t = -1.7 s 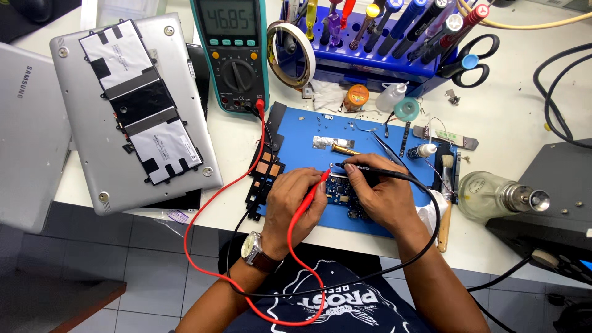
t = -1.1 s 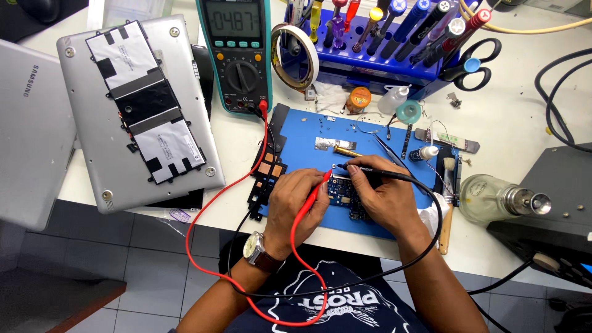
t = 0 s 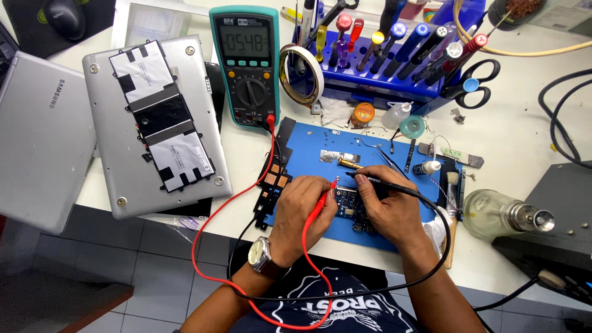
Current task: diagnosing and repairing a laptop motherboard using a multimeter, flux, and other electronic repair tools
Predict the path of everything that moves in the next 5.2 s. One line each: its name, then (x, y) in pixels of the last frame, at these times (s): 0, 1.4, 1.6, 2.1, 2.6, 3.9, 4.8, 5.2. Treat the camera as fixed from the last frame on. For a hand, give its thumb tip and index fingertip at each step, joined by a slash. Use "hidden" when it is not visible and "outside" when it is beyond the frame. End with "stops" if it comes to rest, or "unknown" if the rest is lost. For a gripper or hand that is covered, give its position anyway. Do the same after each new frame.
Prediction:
right hand: (360, 175)/(355, 175) (357, 174)/(353, 176) (357, 175)/(354, 177) (354, 176)/(351, 177) (354, 175)/(352, 176) (350, 170)/(347, 174) (345, 175)/(349, 174) (346, 174)/(349, 174)

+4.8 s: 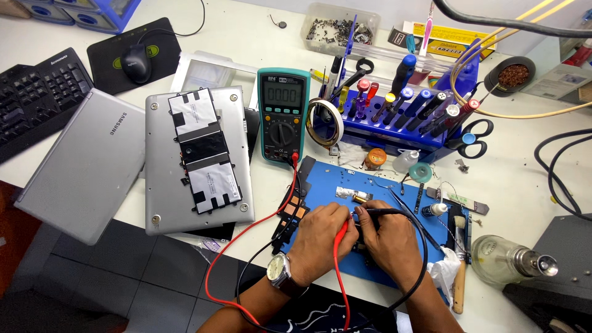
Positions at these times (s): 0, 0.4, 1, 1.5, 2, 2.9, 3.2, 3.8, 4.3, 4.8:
red multimeter probe with lead: (342, 231) (342, 231) (331, 223) (333, 220) (335, 221) (335, 223) (336, 223) (336, 224) (336, 223) (333, 227)
black multimeter probe with lead: (377, 212) (377, 211) (387, 216) (385, 218) (387, 219) (383, 215) stops
left hand: (353, 223)/(343, 228) (353, 222)/(342, 229) (346, 216)/(343, 220) (348, 210)/(345, 217) (351, 212)/(347, 217) (352, 213)/(346, 218) stops
right hand: (359, 210)/(362, 210) (359, 209)/(362, 210) (373, 208)/(368, 212) (369, 211)/(365, 214) (370, 210)/(365, 212) (366, 210)/(364, 214) (364, 210)/(364, 213) (363, 209)/(363, 215) (363, 209)/(363, 214) (371, 207)/(368, 213)

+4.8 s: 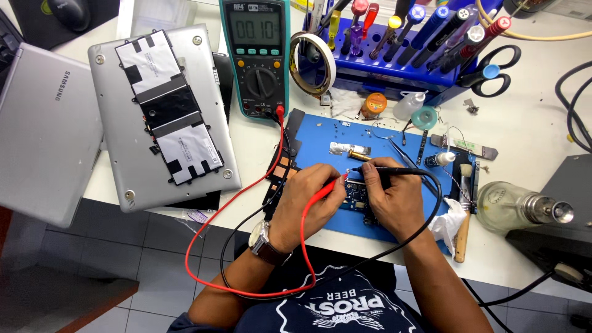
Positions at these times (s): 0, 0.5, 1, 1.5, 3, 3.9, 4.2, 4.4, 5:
red multimeter probe with lead: (327, 190) (329, 190) (328, 188) (328, 187) (330, 198) (335, 187) (412, 142) (453, 158) (356, 167)
black multimeter probe with lead: (381, 170) (384, 170) (383, 170) (382, 170) (343, 185) (350, 187) (426, 150) (468, 161) (365, 175)
left hand: (345, 177)/(341, 183) (346, 178)/(342, 184) (344, 176)/(340, 180) (345, 176)/(341, 180) (369, 182)/(371, 174) (347, 206)/(335, 140) (277, 320)/(233, 164) (158, 196)/(210, 159) (293, 163)/(306, 114)
right hand: (367, 163)/(364, 169) (368, 161)/(363, 168) (366, 162)/(362, 169) (365, 162)/(363, 169) (359, 195)/(373, 203) (353, 215)/(332, 171) (404, 164)/(398, 141) (432, 166)/(436, 160) (337, 176)/(333, 155)

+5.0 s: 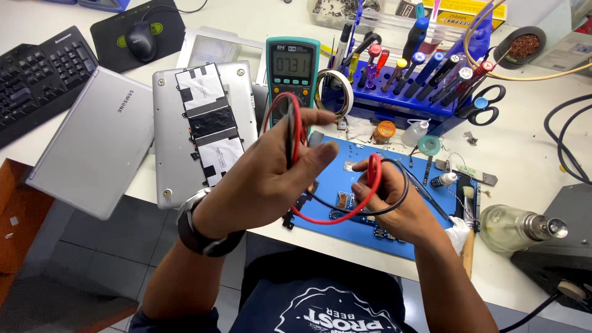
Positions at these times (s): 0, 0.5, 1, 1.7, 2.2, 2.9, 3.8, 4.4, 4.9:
red multimeter probe with lead: (374, 174) (361, 182) (298, 59) (329, 40) (340, 43) (392, 82) (321, 37) outside (358, 73)
black multimeter probe with lead: (381, 180) (348, 179) (313, 55) (343, 51) (325, 30) (386, 80) (330, 34) (344, 60) (353, 75)
left hand: (330, 152)/(338, 124) (290, 75)/(295, 96) (317, 82)/(336, 97) (339, 68)/(355, 112) outside (380, 52)/(402, 63) outside outside (353, 126)/(340, 89)
right hand: (355, 187)/(351, 171) (358, 204)/(355, 182) (359, 126)/(357, 129) (354, 99)/(393, 40) (331, 115)/(321, 105) (356, 95)/(343, 98) (347, 102)/(339, 114) (361, 81)/(345, 100) (350, 104)/(359, 85)

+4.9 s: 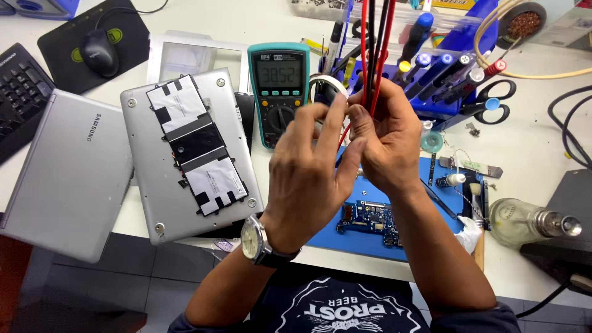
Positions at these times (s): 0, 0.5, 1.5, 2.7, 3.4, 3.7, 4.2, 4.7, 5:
red multimeter probe with lead: (376, 93) (381, 103) (363, 115) stops
black multimeter probe with lead: (367, 93) (372, 117) (357, 121) stops
teal digital multimeter: (280, 94) (280, 94) (280, 94) (281, 90) (280, 79) stops
left hand: (360, 137)/(343, 96) (353, 196)/(334, 158) (300, 159)/(293, 139) (306, 164)/(306, 136) (309, 152)/(306, 122) (310, 154)/(306, 124) (345, 190)/(336, 173) (361, 231)/(348, 192) (356, 225)/(350, 197)
right hand: (352, 107)/(360, 83) (359, 103)/(359, 90) (376, 156)/(383, 134) (319, 166)/(315, 140) (316, 156)/(320, 126) (317, 153)/(321, 123) (348, 177)/(341, 176) (391, 249)/(396, 200) (391, 246)/(398, 202)

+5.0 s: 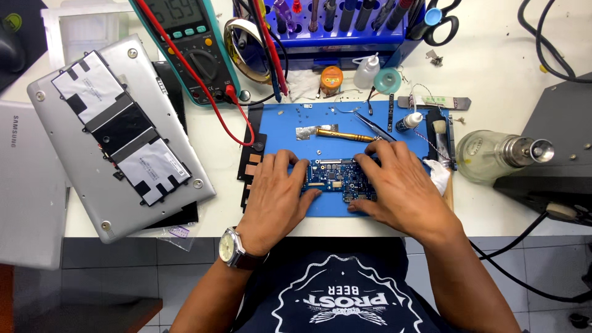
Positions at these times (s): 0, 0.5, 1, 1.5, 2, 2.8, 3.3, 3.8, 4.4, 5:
blue laptop motherboard: (335, 178) (330, 172) (336, 157) (338, 178) (335, 181) (342, 178) stops
small dark bottle with white nozzle: (409, 122) (409, 122) (409, 122) (409, 122) (409, 122) (410, 123) (413, 124) (395, 144) (384, 155) (384, 154)
left hand: (316, 192)/(306, 163) (306, 185)/(302, 149) (321, 160)/(294, 123) (321, 158)/(290, 131) (319, 195)/(312, 158) (364, 209)/(363, 173) (323, 176)/(313, 162) (326, 153)/(315, 156) (319, 148)/(313, 150) (306, 152)/(308, 148)
right hand: (356, 207)/(358, 159) (341, 199)/(349, 151) (332, 193)/(359, 140) (340, 205)/(346, 157) (341, 202)/(341, 161) (401, 132)/(431, 111) (405, 124)/(417, 115) (393, 146)/(404, 133) (380, 154)/(392, 144) (381, 154)/(391, 143)

